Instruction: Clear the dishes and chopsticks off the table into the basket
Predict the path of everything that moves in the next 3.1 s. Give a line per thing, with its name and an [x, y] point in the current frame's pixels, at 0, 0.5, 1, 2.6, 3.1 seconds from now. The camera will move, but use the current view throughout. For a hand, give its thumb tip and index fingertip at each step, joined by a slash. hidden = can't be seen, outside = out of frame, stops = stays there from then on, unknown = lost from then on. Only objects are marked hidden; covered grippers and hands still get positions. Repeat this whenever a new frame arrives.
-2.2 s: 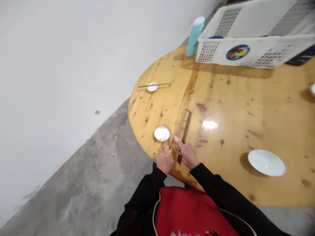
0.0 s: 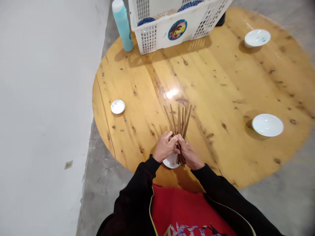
bundle of brown chopsticks: [183, 133] [202, 130] [233, 148] outside outside
small white saucer: [118, 107] [118, 107] [119, 107] [170, 154] [250, 132]
small white saucer: [172, 161] [172, 161] [172, 161] [169, 156] [248, 134]
left hand: [179, 134]/[172, 141] [217, 132]/[211, 128] [114, 110]/[115, 114] [162, 153]/[162, 156] [234, 132]/[235, 134]

